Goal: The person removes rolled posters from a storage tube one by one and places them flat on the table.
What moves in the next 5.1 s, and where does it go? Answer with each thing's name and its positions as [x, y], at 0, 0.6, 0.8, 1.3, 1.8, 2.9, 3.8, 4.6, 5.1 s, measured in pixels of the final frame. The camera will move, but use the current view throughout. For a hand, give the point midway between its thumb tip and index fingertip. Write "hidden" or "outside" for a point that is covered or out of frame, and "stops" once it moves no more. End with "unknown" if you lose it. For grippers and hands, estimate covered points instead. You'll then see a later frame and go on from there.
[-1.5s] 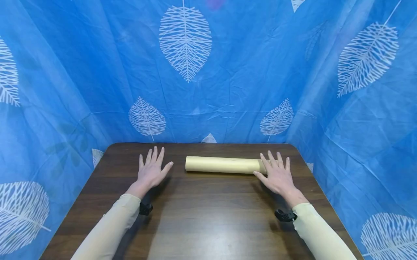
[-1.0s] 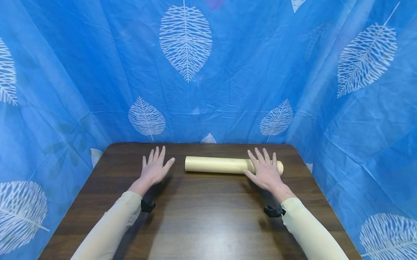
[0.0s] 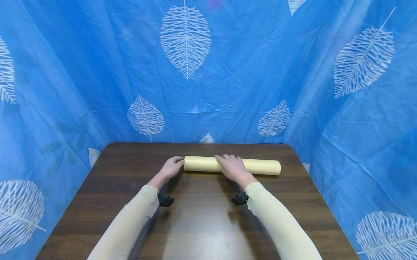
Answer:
tan cardboard tube: [233, 165] [237, 160] [239, 159] stops
left hand: [185, 159] [194, 160] [196, 159] stops
right hand: [220, 162] [226, 158] stops

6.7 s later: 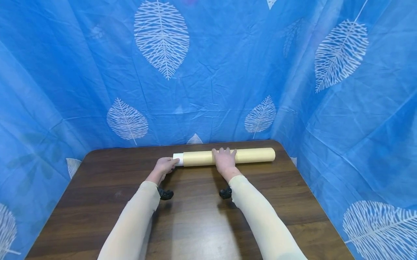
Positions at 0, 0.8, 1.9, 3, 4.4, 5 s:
left hand: [179, 162] [180, 163] [176, 161] [175, 160] [170, 161] [166, 161]
right hand: [218, 155] [186, 160] stops

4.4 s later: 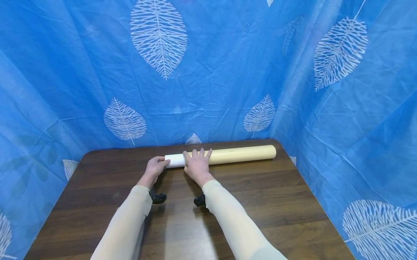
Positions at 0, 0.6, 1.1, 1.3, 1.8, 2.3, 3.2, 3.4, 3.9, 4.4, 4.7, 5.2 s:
photo poster with white back: [175, 160] [173, 161] [172, 161] [171, 161] [170, 163] [169, 163] [168, 160] [167, 160] [166, 160] [165, 160] stops
left hand: [168, 161] [165, 161] [161, 161] [161, 161] [157, 162] [155, 162] [153, 160] [152, 160] [150, 160] [147, 161] [145, 161] [142, 162]

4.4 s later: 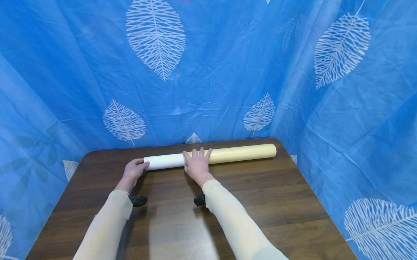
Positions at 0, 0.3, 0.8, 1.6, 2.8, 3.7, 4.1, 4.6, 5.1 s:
photo poster with white back: [164, 162] [164, 162] [162, 163] [159, 163] [156, 164] [152, 164] [150, 165] stops
left hand: [146, 162] [144, 163] [141, 163] [136, 164] [129, 166] [121, 168] [118, 169] [115, 169] [112, 170]

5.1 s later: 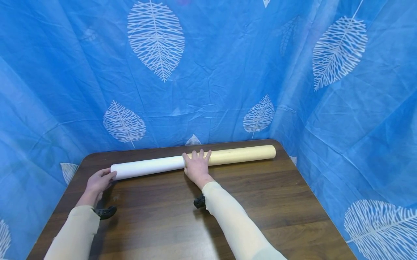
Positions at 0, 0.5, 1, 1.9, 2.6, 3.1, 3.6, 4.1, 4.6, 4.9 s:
photo poster with white back: [147, 168] [145, 168] [137, 166] [141, 157] [151, 144] [178, 151] [189, 157] [181, 158] [192, 166] [196, 170]
left hand: [112, 171] [106, 172] [96, 173] [103, 158] [111, 142] [140, 146] [155, 149] [170, 155] [170, 165] [169, 167]
right hand: [185, 161] [185, 162] [185, 161] [185, 158] [180, 146] [194, 151] [207, 150] [208, 153] [216, 159] [225, 168]

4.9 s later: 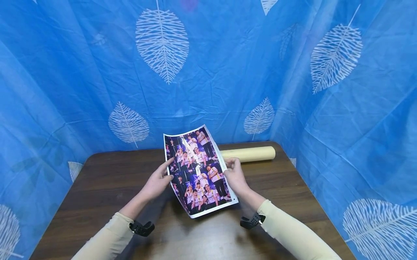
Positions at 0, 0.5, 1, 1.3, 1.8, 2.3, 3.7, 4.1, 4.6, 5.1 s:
photo poster with white back: [199, 170] [209, 186] [233, 204] [246, 203] [257, 197] stops
left hand: [173, 166] [185, 177] [210, 196] [223, 195] [235, 192] [235, 193] [242, 212] [242, 216] unknown
right hand: [227, 168] [231, 176] [253, 190] [265, 190] [278, 187] [278, 188] [281, 209] [283, 212] [284, 216] [284, 216]

